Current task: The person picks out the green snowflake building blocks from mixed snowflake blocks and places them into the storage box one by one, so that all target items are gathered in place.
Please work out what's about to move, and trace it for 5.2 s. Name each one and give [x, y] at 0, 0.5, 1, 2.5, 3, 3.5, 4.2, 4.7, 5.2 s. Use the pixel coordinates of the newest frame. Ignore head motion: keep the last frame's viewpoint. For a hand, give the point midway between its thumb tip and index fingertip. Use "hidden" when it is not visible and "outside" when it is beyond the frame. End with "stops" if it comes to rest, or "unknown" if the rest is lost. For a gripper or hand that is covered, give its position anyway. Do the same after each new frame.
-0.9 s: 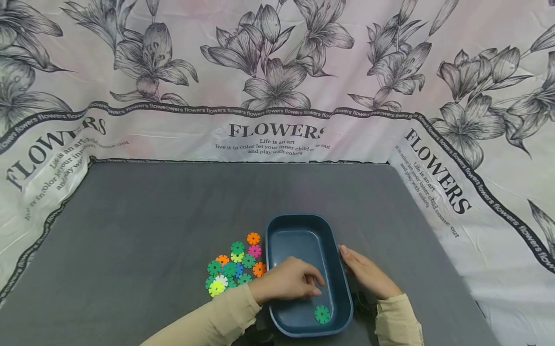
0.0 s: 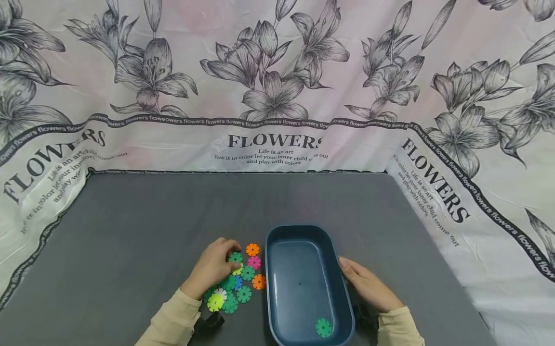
green snowflake block: [235, 259] [243, 249] [287, 247] [320, 309] stops
green snowflake block: [248, 273] [248, 273] [248, 273] [248, 273] [248, 273] [248, 273] [249, 271] [271, 242] [311, 269]
left hand: [247, 258] [249, 245] [289, 242] [326, 306] [321, 291] [257, 260] [256, 267] [275, 237] [313, 263]

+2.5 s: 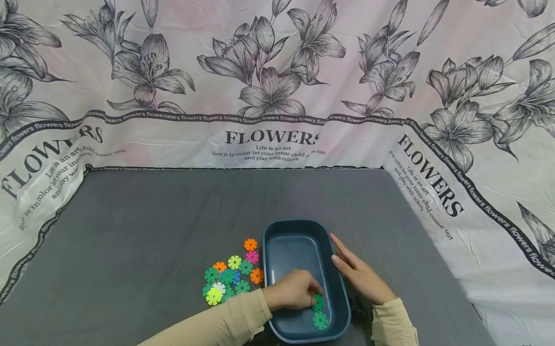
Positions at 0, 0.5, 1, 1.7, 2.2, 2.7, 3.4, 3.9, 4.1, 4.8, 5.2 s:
green snowflake block: [245, 267] [245, 267] [245, 267] [247, 266] [269, 237] [308, 263] [316, 286] stops
left hand: [323, 299] [318, 284] [255, 255] [254, 262] [272, 232] [310, 257] [319, 282] [319, 275] [296, 270] [222, 275] [220, 272]

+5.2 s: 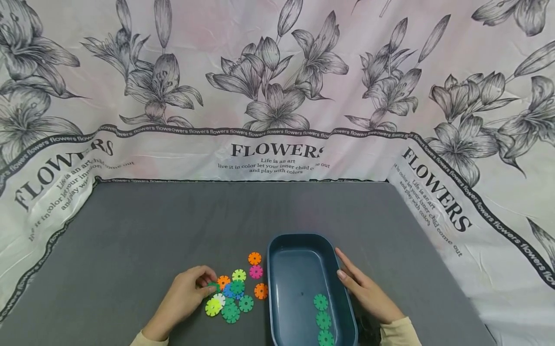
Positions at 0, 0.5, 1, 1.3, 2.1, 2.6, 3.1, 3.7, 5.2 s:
green snowflake block: [213, 286] [262, 257] [313, 276] [319, 284] stops
green snowflake block: [238, 287] [238, 287] [238, 287] [238, 287] [238, 287] [238, 287] [238, 287] [238, 277] [313, 263]
left hand: [223, 284] [266, 251] [316, 272] [323, 280] [324, 278] [270, 263] [241, 281] [242, 274] [316, 259]

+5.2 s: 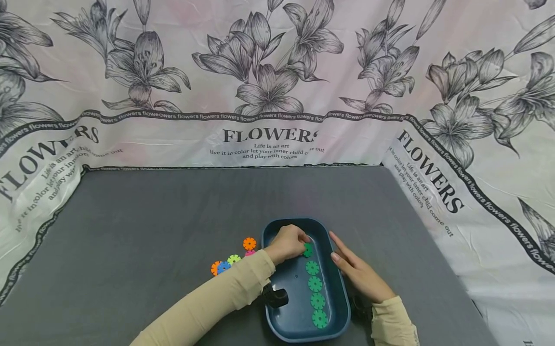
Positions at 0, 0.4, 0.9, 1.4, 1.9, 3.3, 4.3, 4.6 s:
green snowflake block: [221, 285] [221, 285] [221, 285] [221, 285] [219, 282] [220, 257] [304, 308] [305, 319]
left hand: [310, 245] [313, 246] [310, 245] [237, 266] [223, 280] [225, 254] [307, 299] [310, 311]

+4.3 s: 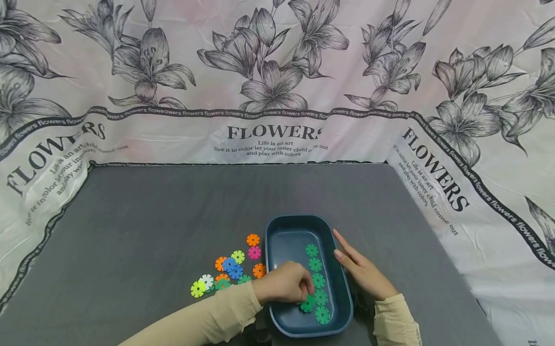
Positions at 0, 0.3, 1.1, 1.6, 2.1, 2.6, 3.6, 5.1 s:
green snowflake block: [307, 304] [308, 315] stops
green snowflake block: hidden hidden hidden hidden hidden [206, 281] [206, 266] [305, 296]
left hand: [310, 295] [313, 307] [296, 280] [225, 283] [223, 281] [212, 269] [217, 261] [310, 289]

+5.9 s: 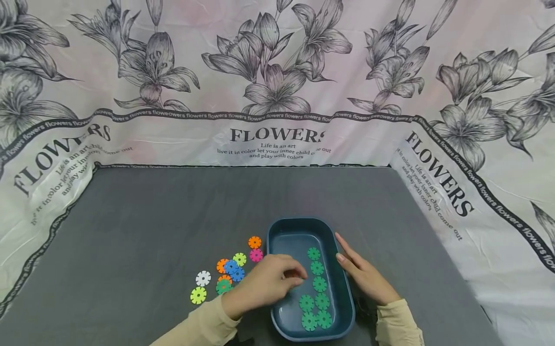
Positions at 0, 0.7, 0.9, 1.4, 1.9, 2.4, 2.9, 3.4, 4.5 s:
green snowflake block: [224, 286] [222, 287] [223, 285] [238, 270] [282, 247] [304, 277] [304, 285] stops
left hand: [307, 279] [233, 287] [234, 285] [244, 264] [286, 242] [309, 271] [309, 277] [313, 269] [247, 294]

